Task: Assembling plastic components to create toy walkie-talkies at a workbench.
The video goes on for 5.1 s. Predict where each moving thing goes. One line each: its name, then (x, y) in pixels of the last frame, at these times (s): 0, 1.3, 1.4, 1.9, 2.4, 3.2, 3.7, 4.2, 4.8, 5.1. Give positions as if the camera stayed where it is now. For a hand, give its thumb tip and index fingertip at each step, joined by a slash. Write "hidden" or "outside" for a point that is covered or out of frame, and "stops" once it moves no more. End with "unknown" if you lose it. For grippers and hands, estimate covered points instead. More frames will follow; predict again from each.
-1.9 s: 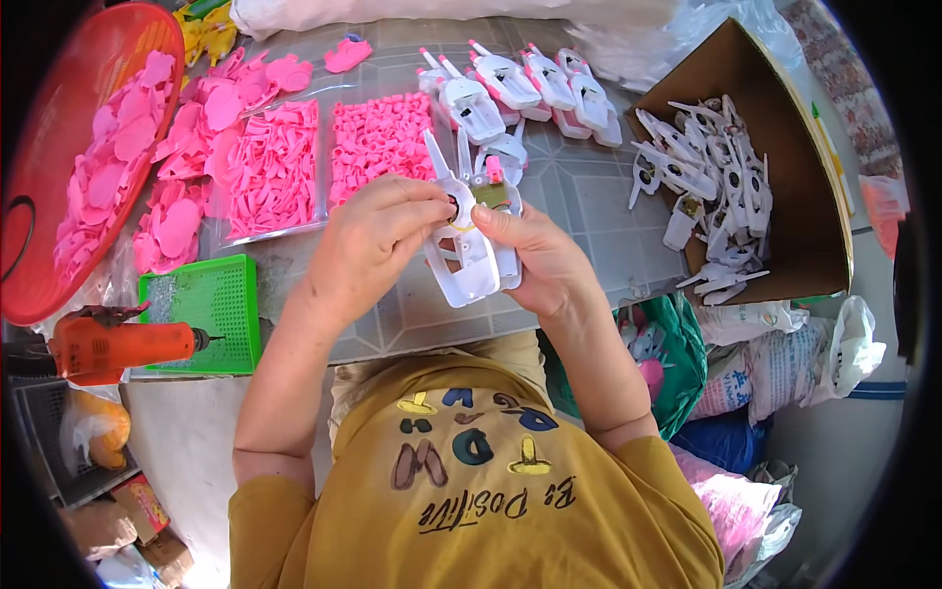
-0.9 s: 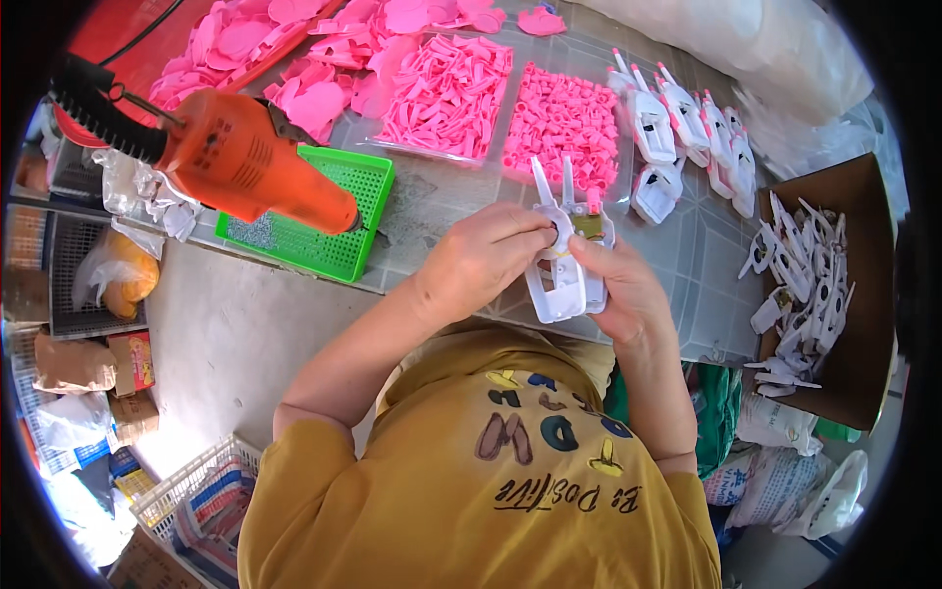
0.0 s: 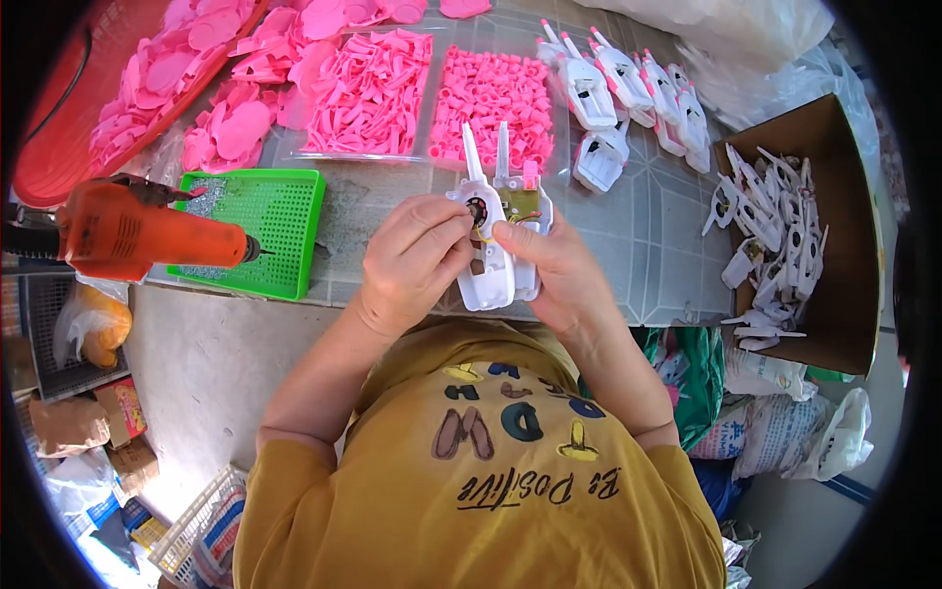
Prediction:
white toy walkie-talkie with pink knob: (497, 239) (521, 244) (523, 244) (522, 244) (529, 237) (530, 244) (533, 240) (535, 242) (576, 241) (584, 249)
left hand: (460, 234)/(466, 219) (480, 229)/(487, 199) (479, 227)/(486, 202) (472, 219)/(470, 208) (429, 189)/(445, 195) (480, 231)/(479, 220) (440, 198)/(439, 199) (493, 234)/(490, 214) (453, 214)/(452, 222) (462, 246)/(456, 245)
right hand: (493, 227)/(495, 189) (531, 231)/(512, 194) (531, 229)/(512, 193) (530, 230)/(512, 192) (548, 222)/(518, 193) (542, 231)/(519, 194) (552, 229)/(528, 192) (542, 239)/(534, 188) (603, 232)/(569, 194) (610, 246)/(584, 209)

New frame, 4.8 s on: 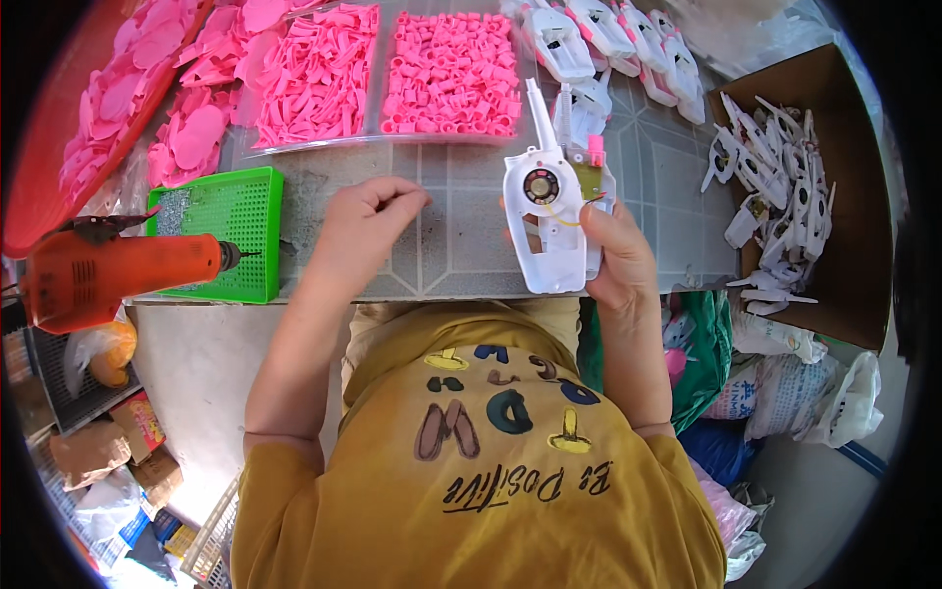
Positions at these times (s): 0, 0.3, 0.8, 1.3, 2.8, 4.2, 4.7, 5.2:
white toy walkie-talkie with pink knob: (555, 214) (567, 220) (586, 201) (563, 204) (520, 201) (548, 208) (541, 198) (528, 195)
left hand: (415, 198)/(416, 206) (435, 228)/(429, 227) (241, 332)/(253, 325) (157, 216)/(164, 212) (480, 262)/(467, 219) (521, 222)/(514, 169) (528, 224)/(522, 175) (497, 216)/(498, 178)
right hand: (584, 204)/(545, 161) (595, 217)/(565, 175) (628, 194)/(585, 156) (606, 191)/(560, 155) (531, 206)/(525, 146) (556, 201)/(565, 162) (544, 200)/(556, 161) (539, 196)/(551, 161)

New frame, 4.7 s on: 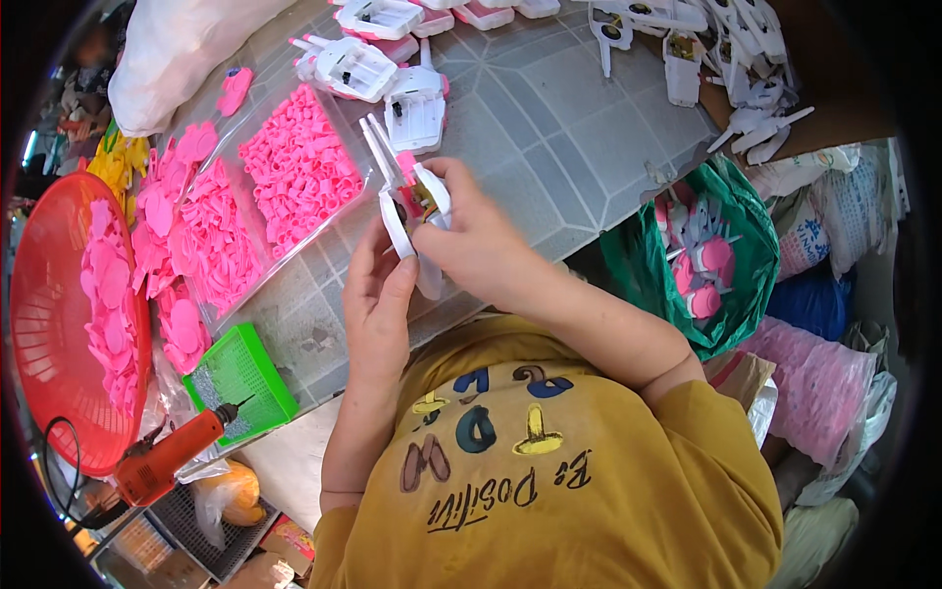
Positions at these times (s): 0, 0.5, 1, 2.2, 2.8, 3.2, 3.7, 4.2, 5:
white toy walkie-talkie with pink knob: (415, 221) (409, 222) (417, 225) (465, 219) (473, 215) (469, 206) (443, 239) (437, 264) (429, 281)
left hand: (409, 258)/(392, 210) (392, 261)/(385, 221) (416, 267)/(388, 217) (464, 283)/(438, 255) (465, 279)/(440, 255) (461, 270)/(444, 245) (397, 215)/(377, 177) (374, 209)/(381, 183) (246, 153)/(246, 143)
right hand: (411, 225)/(416, 172) (403, 227)/(410, 177) (412, 222)/(410, 178) (516, 165)/(459, 150) (483, 200)/(465, 157) (494, 147)/(473, 130) (419, 254)/(416, 217) (408, 272)/(405, 235) (377, 238)/(366, 239)

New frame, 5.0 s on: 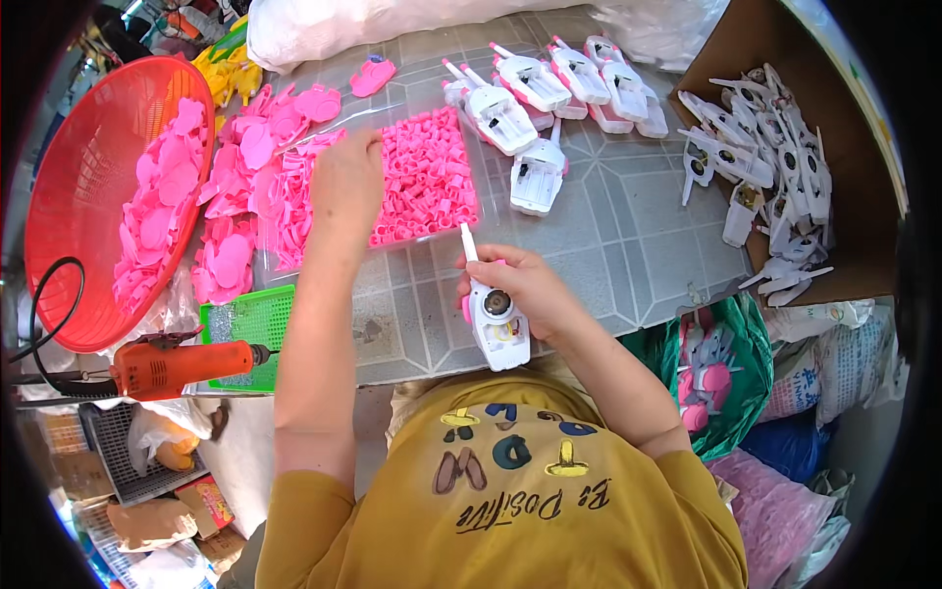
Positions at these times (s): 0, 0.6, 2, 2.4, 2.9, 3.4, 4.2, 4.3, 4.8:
white toy walkie-talkie with pink knob: (497, 320) (498, 316) (500, 305) (503, 312) (516, 342) (506, 329) (575, 320) (583, 317) (552, 285)
small pink antenna cap: hidden hidden hidden (466, 281) (483, 284) (486, 302) (593, 221) (600, 224) (593, 208)
left hand: (378, 141)/(378, 131) (401, 137)/(398, 131) (447, 272)/(459, 252) (463, 291)/(466, 275) (476, 293)/(485, 280) (467, 300)/(476, 279) (288, 202)/(283, 183) (255, 217)/(238, 211) (231, 253)/(219, 242)
right hand: (471, 267)/(456, 265) (477, 263)/(460, 244) (482, 312)/(473, 278) (481, 318)/(475, 290) (489, 311)/(479, 303) (488, 318)/(490, 315) (594, 226)/(574, 233) (602, 231)/(581, 230) (596, 239)/(565, 219)

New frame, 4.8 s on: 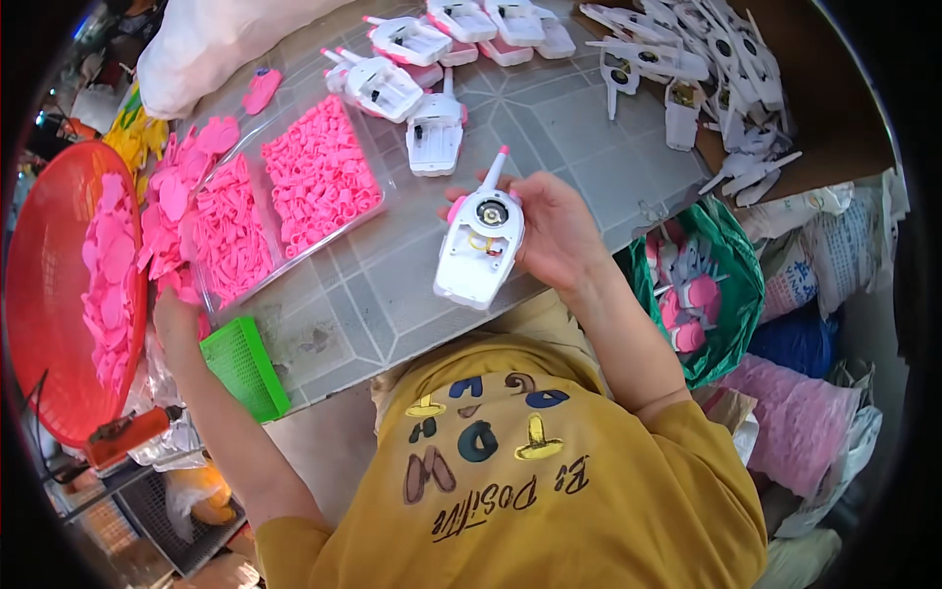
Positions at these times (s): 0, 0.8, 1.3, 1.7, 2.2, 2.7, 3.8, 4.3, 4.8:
white toy walkie-talkie with pink knob: (481, 243) (500, 212) (459, 248) (468, 250) (466, 230) (481, 226) (462, 238) (454, 239) (456, 230)
small pink antenna cap: (505, 150) (528, 111) (469, 129) (484, 125) (492, 118) (548, 120) (360, 247) (370, 204) (372, 193)
pink plastic faceplate: hidden hidden (405, 236) (439, 239) (449, 237) (457, 229) (481, 226) (461, 222) (464, 213)
left hand: (188, 300)/(175, 294) (160, 300)/(146, 289) (367, 253)/(363, 231) (404, 275)/(417, 240) (445, 296)/(434, 233) (464, 284)/(437, 220) (466, 283)/(439, 205) (456, 251)/(443, 209) (453, 244)/(428, 191)
right hand: (515, 181)/(478, 170) (536, 169)/(491, 163) (485, 201)/(442, 198) (489, 202)/(452, 180) (494, 197)/(455, 173) (492, 237)/(463, 189) (465, 258)/(473, 203) (463, 275)/(469, 219) (463, 263)/(466, 211)

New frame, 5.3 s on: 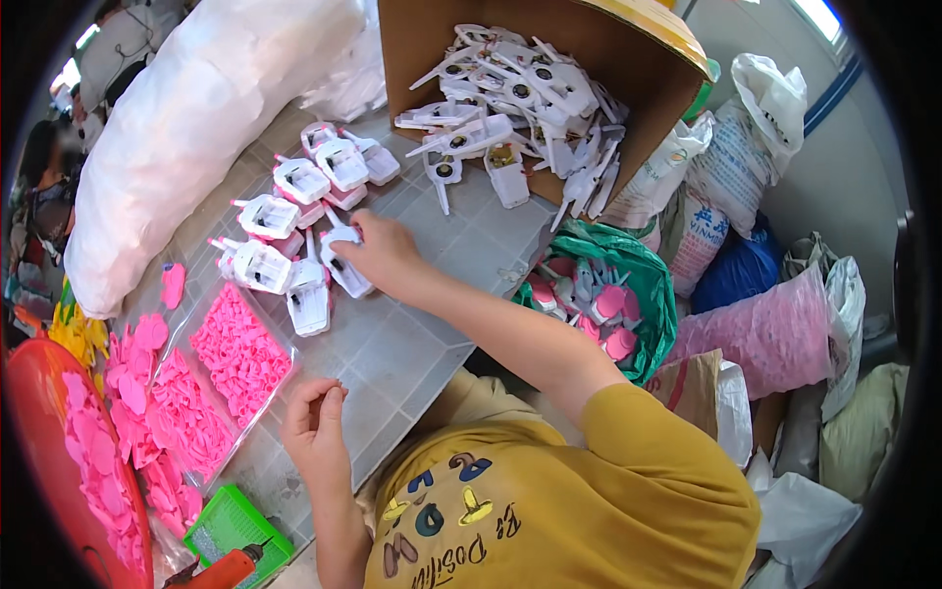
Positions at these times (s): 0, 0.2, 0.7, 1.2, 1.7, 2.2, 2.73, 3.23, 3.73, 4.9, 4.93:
white walkie-talkie shell with circuit board: (505, 172) (505, 172) (504, 160) (441, 239) (414, 285) (364, 346) (356, 362) (359, 365) (374, 348) (360, 338) (360, 338)
left hand: (334, 392)/(332, 386) (349, 398)/(346, 391) (372, 400)/(370, 395) (386, 410)/(385, 405) (391, 398)/(382, 377) (385, 381)/(363, 362) (370, 373)/(357, 365) (358, 371)/(349, 367) (302, 382)/(294, 363) (403, 420)/(384, 374) (403, 420)/(384, 375)
right hand: (333, 246)/(354, 229) (343, 229)/(364, 211) (492, 181)/(512, 159) (447, 249)/(438, 214) (433, 241)/(378, 282) (380, 311)/(336, 337) (370, 337)/(337, 341) (370, 342)/(341, 333) (379, 342)/(358, 328) (371, 345)/(349, 305) (371, 343)/(348, 306)

